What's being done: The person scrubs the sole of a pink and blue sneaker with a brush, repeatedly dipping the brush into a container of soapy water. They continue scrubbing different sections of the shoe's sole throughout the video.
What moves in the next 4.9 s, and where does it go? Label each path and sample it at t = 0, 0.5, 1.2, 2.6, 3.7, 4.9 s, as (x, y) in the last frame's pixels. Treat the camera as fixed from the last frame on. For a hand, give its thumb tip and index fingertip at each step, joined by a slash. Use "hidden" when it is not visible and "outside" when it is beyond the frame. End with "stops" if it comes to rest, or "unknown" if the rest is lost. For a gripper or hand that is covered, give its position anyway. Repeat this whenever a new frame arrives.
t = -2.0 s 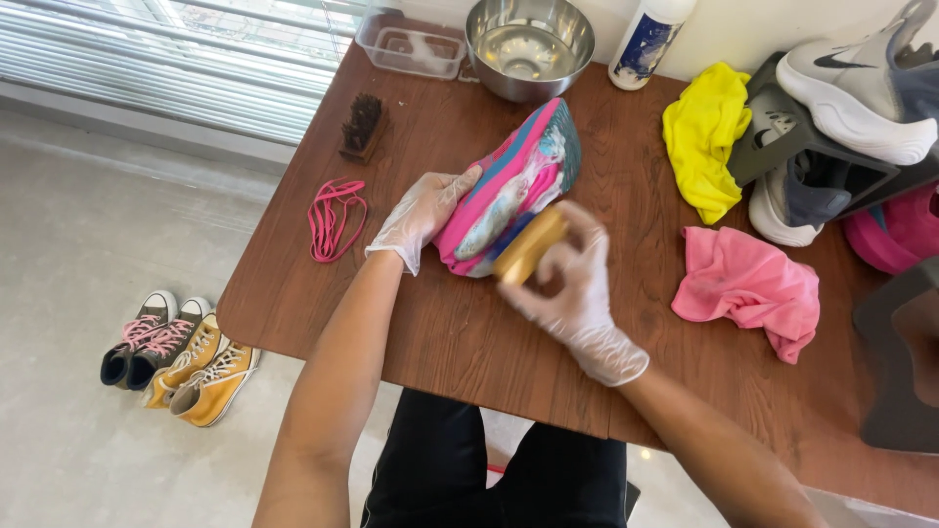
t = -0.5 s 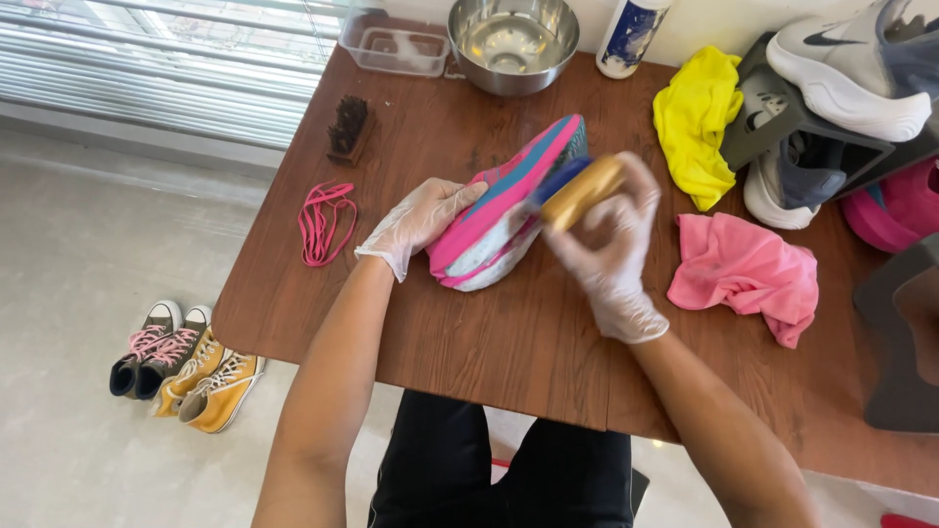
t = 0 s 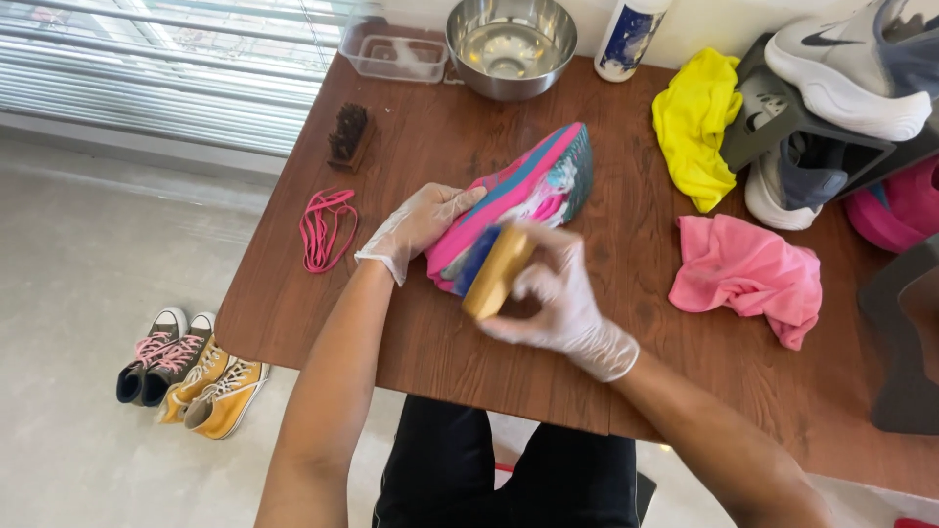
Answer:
wooden brush with blue bristles: (494, 268) (631, 175) (643, 178) (555, 222) (532, 239) (592, 192)
left hand: (484, 197)/(475, 226) (483, 208)/(471, 233) (478, 197)/(474, 222) (465, 184)/(465, 205) (474, 186)/(473, 211) (466, 194)/(460, 223)
right hand: (477, 327)/(521, 298) (591, 205)/(656, 214) (605, 201)/(661, 213) (537, 270)/(574, 220) (503, 282)/(552, 237) (556, 230)/(638, 153)

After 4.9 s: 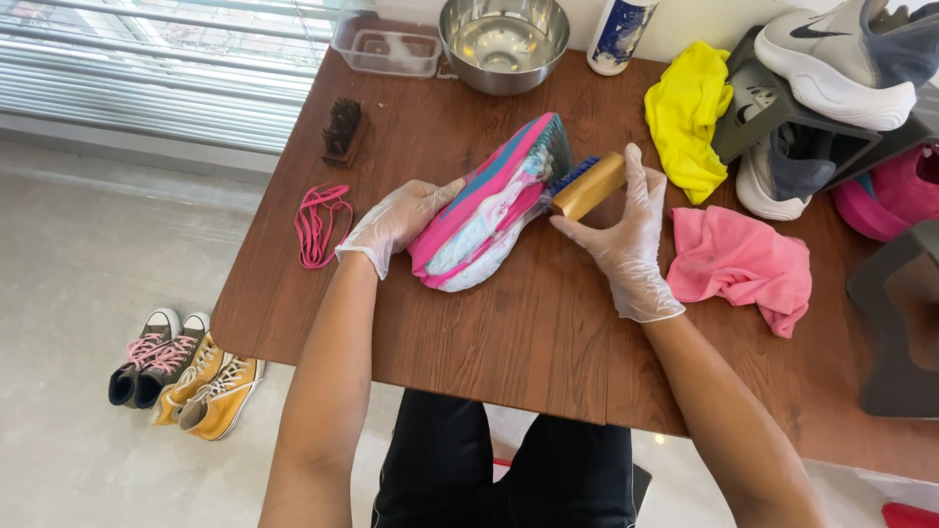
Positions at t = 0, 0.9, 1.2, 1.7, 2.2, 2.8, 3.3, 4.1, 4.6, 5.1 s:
pink and blue sneaker: (489, 202) (478, 208) (473, 219) (497, 217) (498, 218) (489, 211) (487, 211) (475, 220) (484, 228) (490, 228)
wooden brush with blue bristles: (587, 185) (574, 191) (576, 191) (601, 178) (503, 39) (497, 38) (485, 12) (387, 38) (395, 45) outside
left hand: (462, 188)/(457, 217) (452, 195)/(439, 230) (446, 197)/(429, 234) (489, 215)/(482, 236) (482, 205)/(489, 232) (481, 204)/(477, 236) (477, 203)/(478, 237) (472, 203)/(459, 237) (481, 213)/(477, 242) (481, 214)/(487, 232)
right hand: (552, 223)/(631, 145) (538, 237)/(614, 152) (540, 237)/(619, 149) (570, 231)/(645, 134) (501, 21)/(533, 27) (478, 43)/(508, 37) (466, 14)/(498, 13) (360, 49)/(407, 39) (421, 55)/(411, 35) outside

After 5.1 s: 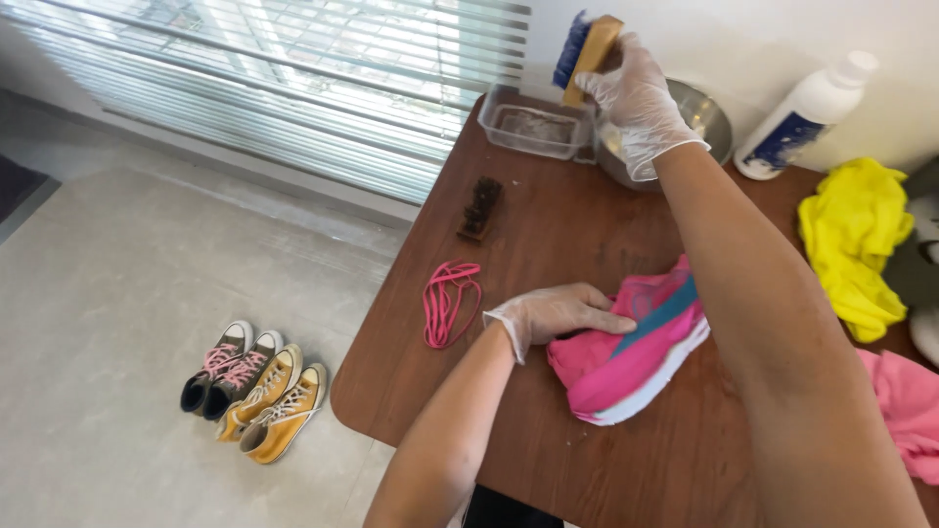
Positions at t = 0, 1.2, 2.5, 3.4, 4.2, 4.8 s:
pink and blue sneaker: (640, 342) (612, 325) (645, 341) (661, 361) (653, 363) (670, 363)
wooden brush with blue bristles: (587, 57) (720, 295) (761, 292) (765, 318) (727, 345) (773, 292)
left hand: (635, 327)/(631, 341) (610, 317)/(596, 321) (663, 337)/(663, 298) (687, 383)/(692, 342) (681, 379)/(689, 340) (687, 395)/(698, 350)
right hand: (577, 81)/(594, 49) (720, 318)/(766, 276) (728, 333)/(822, 263) (723, 345)/(796, 309) (689, 387)/(702, 354) (767, 311)/(807, 267)

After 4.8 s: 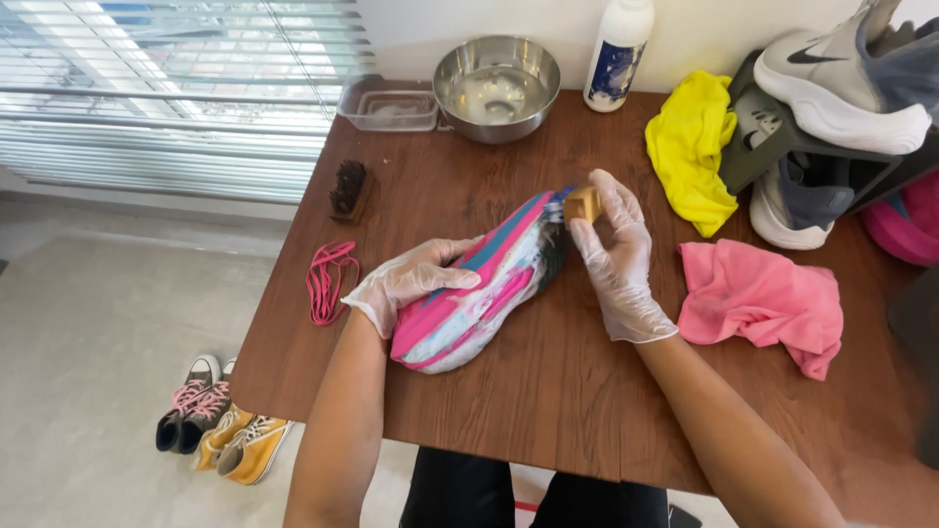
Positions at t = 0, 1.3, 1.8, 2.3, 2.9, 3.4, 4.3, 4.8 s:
pink and blue sneaker: (480, 285) (482, 286) (483, 288) (488, 297) (485, 294) (487, 294) (474, 297) (471, 303)
wooden brush with blue bristles: (577, 205) (580, 202) (584, 197) (638, 186) (583, 219) (591, 213) (574, 221) (542, 256)
left hand: (488, 307)/(512, 270) (474, 294)/(499, 224) (478, 297)/(503, 227) (473, 312)/(510, 239) stops
right hand: (574, 224)/(600, 177) (595, 204)/(602, 173) (597, 196)/(602, 168) (657, 183)/(661, 162) (565, 240)/(599, 180) (576, 218)/(609, 207) (548, 254)/(585, 232) (512, 305)/(541, 259)

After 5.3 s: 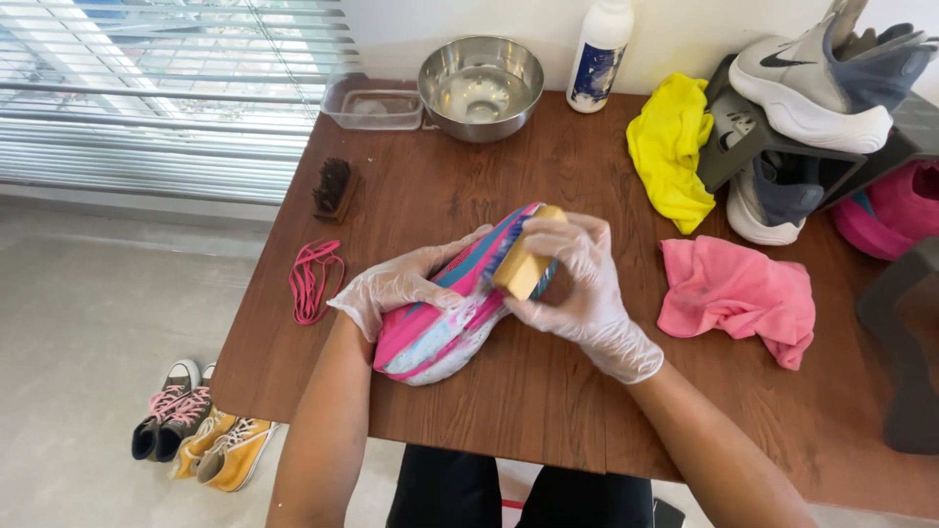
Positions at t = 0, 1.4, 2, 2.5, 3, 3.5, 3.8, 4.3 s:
wooden brush with blue bristles: (525, 252) (567, 221) (548, 235) (574, 204) (552, 215) (532, 239) (544, 221) (565, 211)
right hand: (497, 313)/(524, 247) (555, 252)/(597, 239) (536, 272)/(575, 256) (573, 210)/(597, 210) (543, 229)/(572, 185) (511, 270)/(535, 213) (537, 240)/(564, 191) (575, 212)/(581, 186)

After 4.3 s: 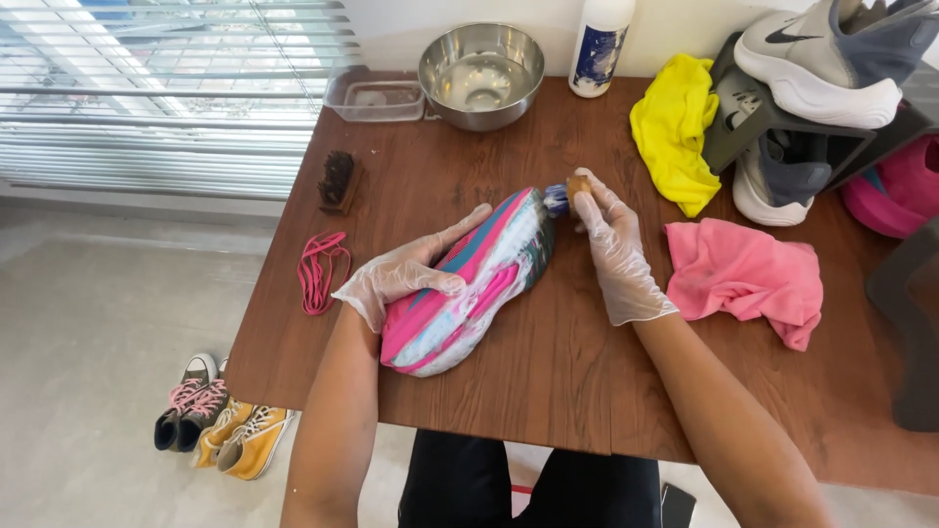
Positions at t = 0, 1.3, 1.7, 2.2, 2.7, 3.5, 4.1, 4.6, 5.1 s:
wooden brush with blue bristles: (568, 195) (558, 197) (598, 183) (556, 202) (566, 205) (550, 220) (532, 242) (516, 238) (512, 234)
left hand: (461, 300)/(488, 216) (456, 323)/(480, 215) (438, 312)/(463, 223) (445, 313)/(468, 231) (459, 315)/(474, 242) (462, 314)/(480, 246) (455, 317)/(474, 245) (461, 311)/(474, 235) (467, 332)/(476, 242)
right hand: (578, 195)/(583, 169) (558, 203)/(575, 183) (620, 172)/(621, 151) (552, 211)/(562, 177) (554, 218)/(570, 180) (542, 234)/(551, 194) (516, 276)/(529, 223) (490, 269)/(508, 219) (487, 273)/(502, 225)

